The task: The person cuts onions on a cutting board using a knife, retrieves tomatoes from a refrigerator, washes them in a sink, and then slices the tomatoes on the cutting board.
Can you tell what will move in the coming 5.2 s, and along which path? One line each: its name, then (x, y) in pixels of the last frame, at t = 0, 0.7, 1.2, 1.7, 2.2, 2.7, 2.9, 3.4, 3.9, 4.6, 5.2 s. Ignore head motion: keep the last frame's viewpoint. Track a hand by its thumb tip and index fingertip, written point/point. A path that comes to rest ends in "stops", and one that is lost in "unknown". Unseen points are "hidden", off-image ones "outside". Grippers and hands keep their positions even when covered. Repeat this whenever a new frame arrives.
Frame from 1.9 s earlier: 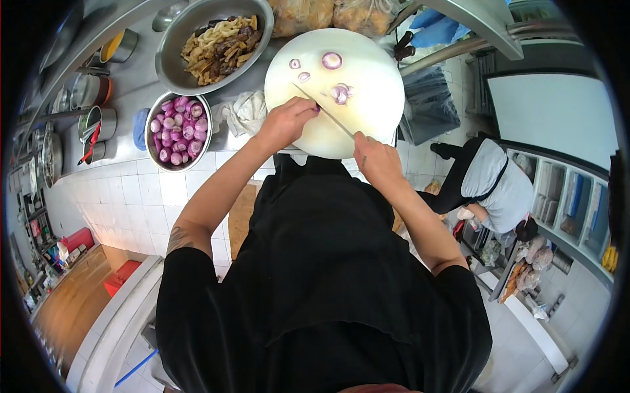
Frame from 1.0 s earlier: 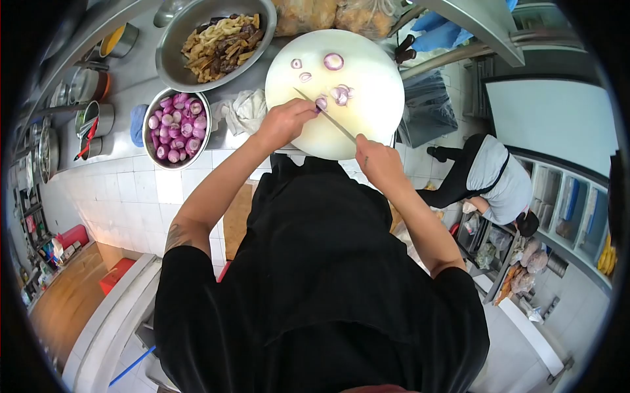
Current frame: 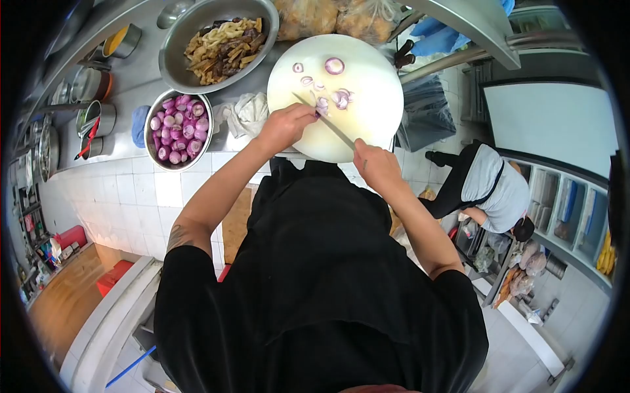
round peeled purple onion: (335, 66) (335, 66) (335, 66) (335, 66) (338, 69) (310, 116) (310, 115) (311, 114) (318, 109) stops
left hand: (304, 123)/(314, 120) (309, 123)/(316, 119) (309, 122)/(312, 122) (304, 121)/(310, 121) (333, 78)/(345, 70) (308, 126)/(311, 112) (301, 127)/(308, 121) (304, 123)/(312, 116) (313, 120)/(317, 117) (309, 120)/(316, 118) (307, 122)/(313, 119)

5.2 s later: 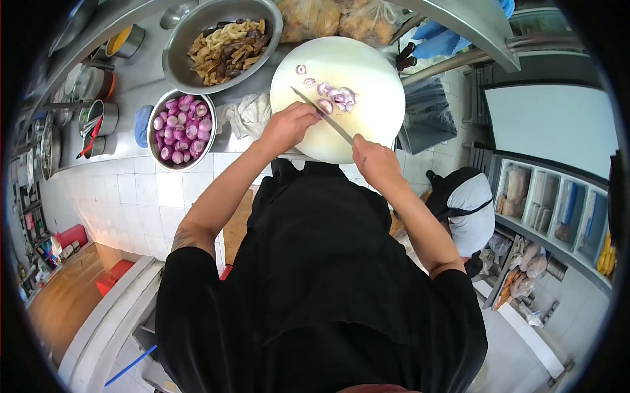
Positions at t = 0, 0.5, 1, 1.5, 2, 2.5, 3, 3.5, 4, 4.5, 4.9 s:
red-handled kitchen knife: (336, 127) (337, 132) (335, 128) (337, 136) (337, 129) (335, 130) (334, 132) (342, 136) (349, 133) (340, 130) (336, 127)
purple onion chunk: hidden hidden hidden hidden hidden hidden hidden hidden (335, 87) (310, 117) (315, 114)
left hand: (310, 124)/(316, 120) (309, 125)/(315, 121) (306, 124)/(313, 121) (303, 125)/(312, 122) (307, 121)/(314, 118) (303, 122)/(310, 122) (301, 122)/(307, 123) (319, 111)/(324, 107) (337, 98)/(336, 87) (312, 128)/(314, 123) (311, 127)/(315, 124)

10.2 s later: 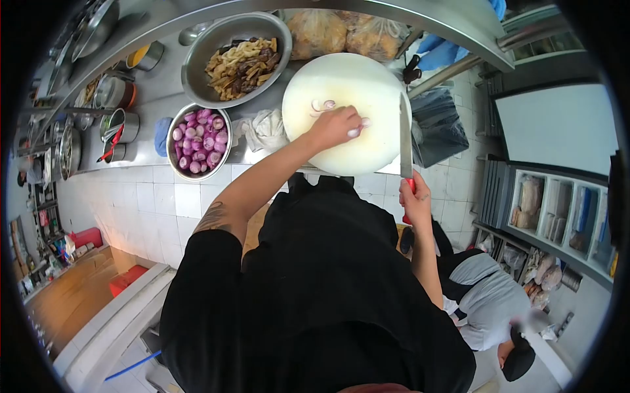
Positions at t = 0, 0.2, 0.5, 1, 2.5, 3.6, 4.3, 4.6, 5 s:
red-handled kitchen knife: (406, 157) (415, 158) (407, 152) (411, 150) (400, 157) (339, 166) (305, 153) (254, 109) (363, 180)
pile of onion slices: (352, 126) (341, 101) (336, 101) (226, 42) (242, 62) stops
left hand: (359, 128)/(359, 122) (356, 100)/(355, 100) (341, 88)/(344, 92) (224, 24)/(222, 30) (232, 74)/(231, 56) (358, 132)/(353, 108) (315, 93)/(320, 77) (217, 47)/(222, 44) (218, 22)/(222, 26)
right hand: (402, 181)/(402, 169) (409, 182)/(409, 170) (404, 177)/(402, 171) (405, 177)/(405, 168) (402, 185)/(399, 180) (329, 182)/(329, 185) (297, 160)/(302, 163) (260, 133)/(269, 131) (356, 200)/(357, 207)

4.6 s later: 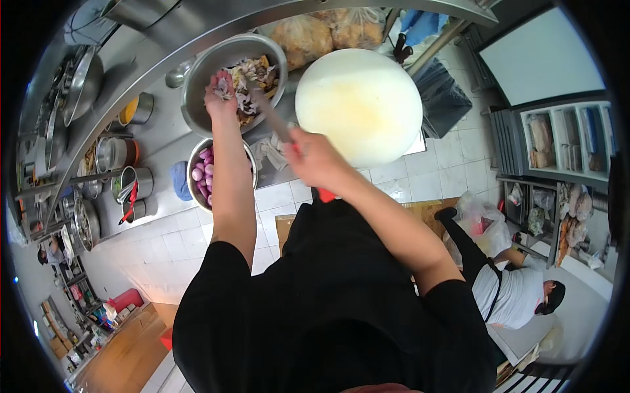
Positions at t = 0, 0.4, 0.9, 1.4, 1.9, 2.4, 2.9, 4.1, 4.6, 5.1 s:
red-handled kitchen knife: (278, 125) (398, 165) (413, 162) (404, 154) (379, 101) (384, 128) stops
steel bowl of peeled purple onions: (212, 173) (212, 173) (212, 173) (212, 173) (220, 177) (238, 215) (272, 228) hidden hidden hidden
left hand: (212, 78)/(215, 74) (204, 55)/(209, 57) (197, 54)/(201, 43) (214, 52)/(214, 44) (211, 194)/(195, 205) (252, 241)/(249, 235) (269, 249)/(268, 244) (303, 246)/(294, 240) (454, 97)/(440, 74) (403, 40)/(403, 46)
right hand: (291, 147)/(298, 143) (397, 185)/(399, 193) (413, 183)/(415, 191) (404, 177)/(406, 185) (385, 133)/(387, 109) (317, 191)/(307, 181) (252, 190)/(241, 180) (352, 243)/(343, 234) (509, 139)/(503, 132) (509, 210)/(507, 213)

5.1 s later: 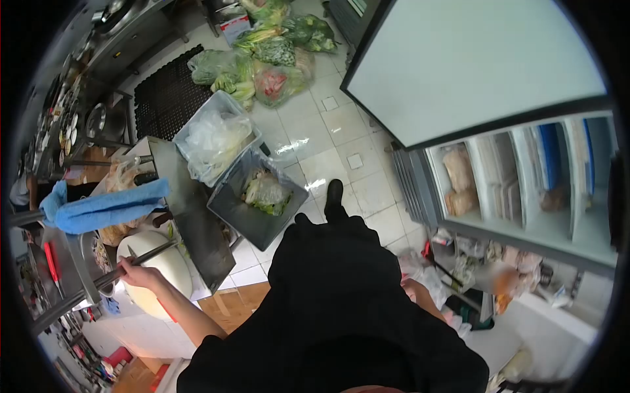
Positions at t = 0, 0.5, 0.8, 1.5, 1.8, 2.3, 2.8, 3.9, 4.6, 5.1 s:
white-lined freezer door: (472, 64) (472, 64) (512, 95) outside stops
glass refrigerator door: (354, 15) (354, 15) (354, 15) outside outside hidden outside outside stops
left hand: (119, 257)/(122, 260) (120, 272)/(124, 276) (135, 237)/(134, 249) (205, 101)/(199, 107) (211, 78)/(204, 84) outside outside outside outside outside
right hand: (395, 289)/(396, 289) (334, 57)/(327, 50) (349, 64)/(351, 64) unknown

